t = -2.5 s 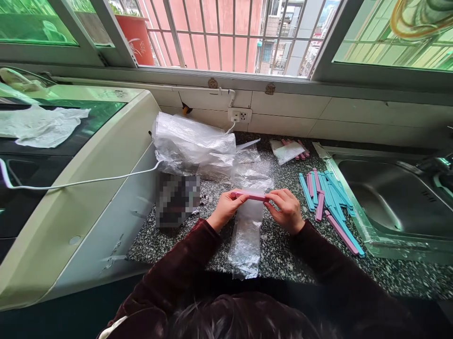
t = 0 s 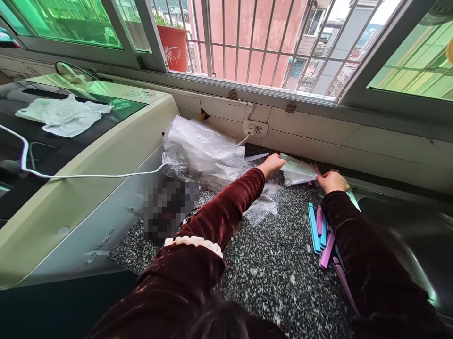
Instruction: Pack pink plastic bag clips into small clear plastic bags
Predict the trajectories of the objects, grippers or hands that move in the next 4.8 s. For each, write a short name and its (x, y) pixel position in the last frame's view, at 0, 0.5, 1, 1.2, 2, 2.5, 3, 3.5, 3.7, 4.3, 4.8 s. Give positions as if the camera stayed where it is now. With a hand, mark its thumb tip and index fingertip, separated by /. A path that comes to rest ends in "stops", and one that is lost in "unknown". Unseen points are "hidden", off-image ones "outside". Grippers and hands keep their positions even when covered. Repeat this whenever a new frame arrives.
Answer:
clear plastic bag: (259, 202) (259, 202) (248, 209) (245, 205) (272, 242) (285, 274) (268, 292) (249, 277) (247, 255) (257, 251) (261, 251)
left hand: (282, 163)/(282, 161) (260, 203)/(259, 201) (240, 218)/(242, 213) (226, 194)/(228, 189) (234, 195)/(236, 192) (236, 249)/(242, 243) (245, 289)/(251, 271) (226, 277)/(234, 265) (214, 222)/(214, 204) (223, 202)/(225, 192) (233, 203)/(234, 206)

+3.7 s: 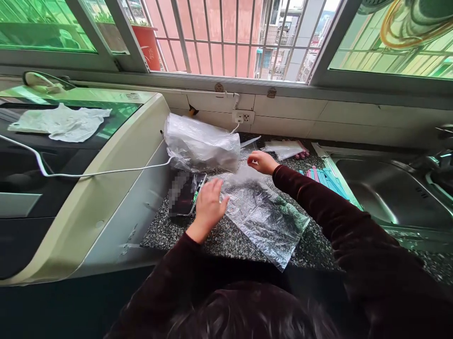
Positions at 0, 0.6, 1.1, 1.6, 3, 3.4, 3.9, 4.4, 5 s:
clear plastic bag: (260, 213) (267, 201) (267, 198) (280, 210) (294, 222) (276, 224) (271, 219) (267, 215) (264, 210)
left hand: (228, 197)/(224, 183) (231, 181)/(230, 173) (241, 177)/(242, 179) (274, 213)/(275, 217) (260, 203)/(261, 202) (251, 200)/(255, 200) (241, 197)/(243, 199) (237, 195)/(238, 197) (232, 196)/(240, 193)
right hand: (249, 164)/(248, 166) (268, 157)/(269, 162) (270, 166)/(264, 155) (294, 178)/(292, 183) (326, 206)/(327, 211) (319, 223)/(316, 220) (291, 195)/(291, 197) (295, 216)/(293, 213) (295, 219)/(295, 222)

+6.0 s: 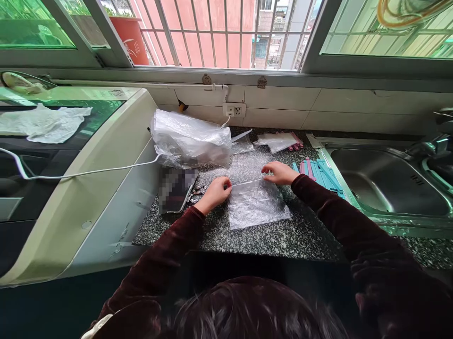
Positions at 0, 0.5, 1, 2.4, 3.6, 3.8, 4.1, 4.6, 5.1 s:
clear plastic bag: (257, 202) (249, 193) (249, 200) (256, 203) (257, 206) (257, 206) (250, 202) (255, 203) (251, 201)
left hand: (231, 188)/(231, 190) (238, 205)/(241, 203) (226, 189)/(228, 185) (237, 220)/(238, 216) (235, 199)/(235, 202) (236, 197)/(237, 200) (233, 186)/(233, 191) (249, 173)/(252, 164) (248, 184)/(246, 186)
right hand: (264, 178)/(262, 176) (258, 175)/(258, 178) (259, 185)/(260, 188) (273, 208)/(270, 207) (272, 194)/(274, 195) (267, 196)/(267, 192) (266, 201)/(270, 203) (247, 200)/(254, 203) (246, 197)/(248, 200)

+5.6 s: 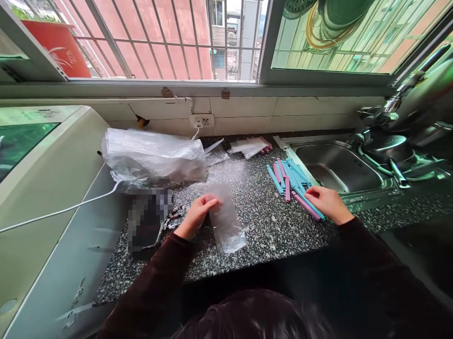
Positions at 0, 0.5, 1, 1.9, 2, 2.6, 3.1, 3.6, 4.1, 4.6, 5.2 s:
clear plastic bag: (225, 218) (226, 223) (225, 224) (222, 231) (222, 231) (219, 229) stops
pink bag clip: (306, 205) (302, 206) (245, 191) (221, 199) (222, 200) (223, 199) (223, 199) (221, 198) stops
left hand: (220, 200)/(220, 203) (222, 204)/(221, 207) (223, 203)/(222, 204) (223, 200)/(226, 202) (223, 201)/(225, 204) (226, 206)/(227, 208) (215, 193)/(218, 204) (211, 193)/(216, 202) stops
right hand: (303, 194)/(304, 198) (308, 212)/(312, 215) (258, 194)/(260, 195) (232, 203)/(232, 199) (231, 202)/(231, 193) (231, 203)/(236, 205) (231, 203)/(234, 203) (231, 200)/(231, 199) stops

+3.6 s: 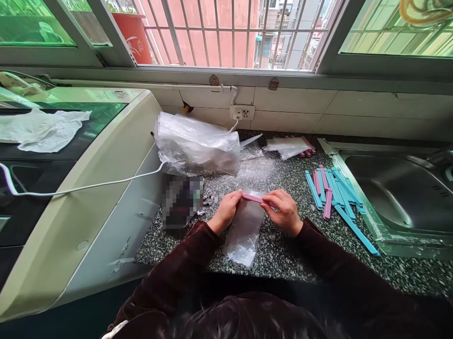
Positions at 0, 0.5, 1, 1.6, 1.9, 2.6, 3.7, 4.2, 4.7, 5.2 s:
clear plastic bag: (246, 228) (246, 228) (245, 228) (245, 227) (246, 226) (244, 222) (240, 217) stops
pink bag clip: (255, 199) (253, 198) (253, 198) (253, 198) (254, 197) (256, 195) (269, 192) (269, 192) (271, 196) (270, 196)
left hand: (243, 190)/(245, 200) (243, 190)/(242, 198) (243, 190)/(242, 199) (242, 188)/(242, 199) (242, 188)/(243, 199) (238, 185)/(243, 193) (234, 181)/(236, 191) (232, 179)/(232, 192) (234, 184)/(236, 195) (235, 183)/(238, 192)
right hand: (262, 202)/(261, 200) (261, 201)/(262, 201) (263, 202)/(262, 200) (262, 200)/(261, 198) (262, 200)/(262, 198) (271, 195)/(271, 193) (277, 194)/(277, 190) (279, 194)/(279, 191) (268, 199)/(270, 195) (268, 198)/(269, 196)

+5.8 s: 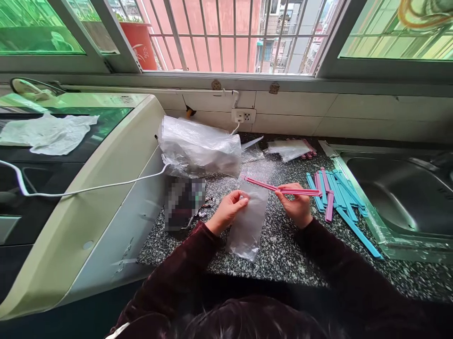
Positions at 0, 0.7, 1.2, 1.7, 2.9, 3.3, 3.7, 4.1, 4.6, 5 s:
clear plastic bag: (249, 221) (245, 223) (245, 222) (245, 226) (246, 228) (246, 231) stops
pink bag clip: (279, 189) (271, 197) (269, 198) (269, 200) (264, 201) (259, 200) (257, 200) stops
left hand: (251, 199)/(247, 200) (249, 197)/(232, 178) (250, 197)/(250, 194) (247, 194)/(244, 196) (250, 196)/(246, 200) (251, 197)/(248, 203) (252, 198)/(250, 204) (255, 201)/(255, 204) (257, 210)/(258, 205) (258, 203)/(256, 205)
right hand: (277, 191)/(277, 190) (269, 199)/(269, 198) (268, 201)/(268, 200) (267, 202)/(268, 201) (272, 203)/(273, 199) (268, 205)/(266, 200) (266, 205)/(262, 201) (263, 206)/(260, 202) stops

